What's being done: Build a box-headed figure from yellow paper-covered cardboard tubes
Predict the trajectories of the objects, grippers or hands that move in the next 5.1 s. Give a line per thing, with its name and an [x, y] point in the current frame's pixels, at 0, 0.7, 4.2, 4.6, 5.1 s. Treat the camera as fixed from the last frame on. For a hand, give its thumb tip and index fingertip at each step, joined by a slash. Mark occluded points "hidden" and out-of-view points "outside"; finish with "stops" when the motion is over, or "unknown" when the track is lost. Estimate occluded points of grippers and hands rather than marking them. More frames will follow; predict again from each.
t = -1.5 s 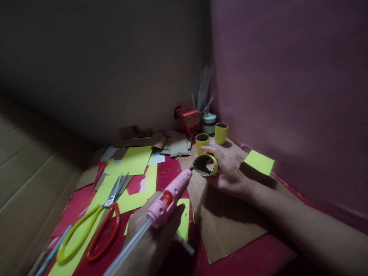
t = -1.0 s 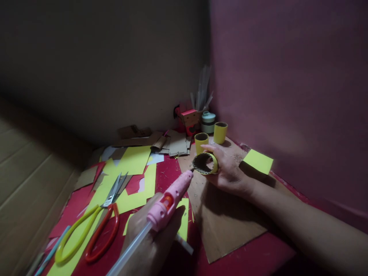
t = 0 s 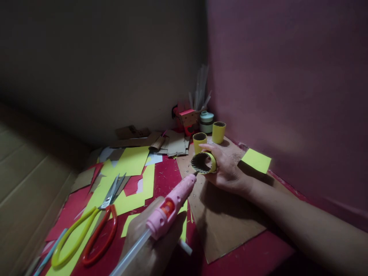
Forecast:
pink hot glue gun: [171, 206] [170, 206] [161, 207] hidden hidden
large yellow paper-covered tube: [205, 163] [205, 162] [213, 197] stops
left hand: [193, 203]/[198, 181] [184, 205]/[195, 180] [174, 224]/[177, 197] unknown
right hand: [204, 169]/[199, 149] [205, 169]/[199, 148] [230, 218]/[190, 196] [232, 218]/[192, 196] [233, 222]/[192, 199]

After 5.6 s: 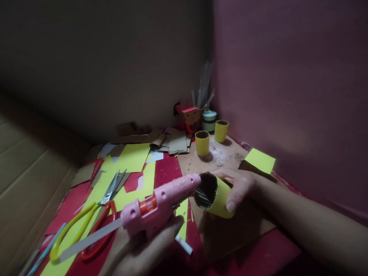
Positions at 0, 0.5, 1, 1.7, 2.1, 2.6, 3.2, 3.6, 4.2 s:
pink hot glue gun: hidden [159, 203] [159, 202] [156, 201] [157, 201] [157, 201] [155, 198] [153, 198] [198, 190]
large yellow paper-covered tube: [215, 195] [214, 192] [212, 190] [212, 188] [211, 187] [212, 183] [211, 182] [211, 177] [248, 149]
right hand: [233, 220]/[195, 198] [233, 215]/[196, 192] [231, 213]/[194, 189] [231, 212]/[196, 188] [231, 212]/[195, 186] [229, 209]/[198, 184] [228, 207]/[199, 182] [224, 200]/[203, 178] [251, 157]/[233, 140]

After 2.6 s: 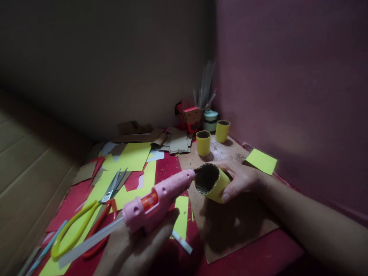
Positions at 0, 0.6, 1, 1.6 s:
pink hot glue gun: [158, 199] [155, 197] [154, 196] [199, 190]
large yellow paper-covered tube: [213, 183] [212, 181] [212, 177] [250, 149]
left hand: [175, 207]/[184, 175] [172, 207]/[179, 184] [170, 204]/[178, 177] [192, 206]/[190, 186]
right hand: [230, 209]/[199, 184] [228, 207]/[200, 181] [225, 200]/[203, 178] [253, 157]/[234, 140]

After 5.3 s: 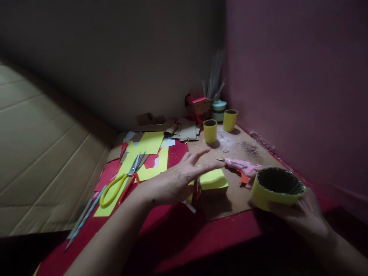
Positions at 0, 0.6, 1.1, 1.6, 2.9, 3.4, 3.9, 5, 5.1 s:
large yellow paper-covered tube: [276, 190] [271, 190] [219, 177] [218, 177] [221, 177] [222, 178] [222, 177] [220, 166] [220, 166]
yellow-topped cardboard box head with face: [213, 184] [201, 169] [188, 137] [203, 142] [207, 146] [208, 147] [209, 147] [207, 138] [207, 140]
left hand: [190, 189]/[224, 165] [198, 181]/[203, 158] [184, 130]/[183, 131] [201, 133]/[195, 125] [207, 139]/[202, 132] [209, 141]/[203, 134] [207, 142]/[206, 135] [207, 143]/[205, 127] [208, 143]/[206, 127]
right hand: [259, 200]/[261, 182] [254, 197]/[254, 181] [215, 193]/[211, 174] [215, 189]/[203, 166] [214, 188]/[204, 163] [214, 188]/[205, 164] [212, 188]/[207, 167] [211, 172]/[209, 147] [211, 172]/[208, 147]

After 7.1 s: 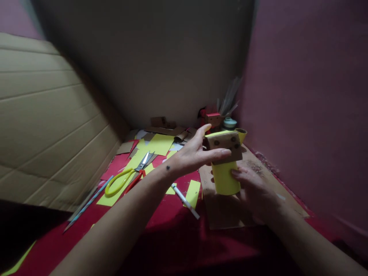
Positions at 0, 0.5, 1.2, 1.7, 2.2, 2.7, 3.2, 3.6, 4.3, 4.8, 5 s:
large yellow paper-covered tube: [226, 177] [227, 191] [226, 196] [228, 187] [220, 174] [205, 160] [200, 158] [213, 163] [214, 162] [215, 164] [216, 165]
yellow-topped cardboard box head with face: [224, 147] [230, 158] [230, 162] [220, 152] [211, 144] [205, 139] [194, 136] [216, 143] stops
left hand: [231, 150]/[213, 125] [233, 164]/[230, 141] [232, 167]/[235, 146] [218, 157]/[221, 136] [215, 149]/[208, 126] [207, 151]/[201, 125] [200, 145]/[191, 123] [221, 152]/[214, 132] [217, 154]/[205, 126] [214, 156]/[208, 131] [219, 162]/[207, 129]
right hand: [228, 169]/[216, 160] [234, 189]/[214, 176] [235, 195]/[211, 177] [238, 178]/[218, 165] [237, 170]/[224, 158] [242, 156]/[237, 148] [230, 146]/[228, 139] [227, 143]/[227, 126] [223, 153]/[216, 132] unknown

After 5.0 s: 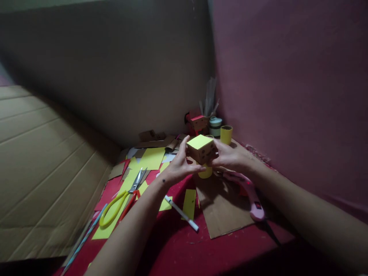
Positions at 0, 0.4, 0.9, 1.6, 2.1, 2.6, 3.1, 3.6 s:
left hand: [207, 167]/[191, 136] [201, 162]/[189, 137] [205, 169]/[201, 147] [209, 166]/[199, 145] [210, 163]/[201, 145] [209, 162]/[200, 145] [209, 161]/[202, 147] [206, 171]/[201, 144]
right hand: [204, 167]/[197, 144] [207, 164]/[198, 144] [205, 167]/[196, 147] [207, 146]/[202, 128] [199, 157]/[192, 143] stops

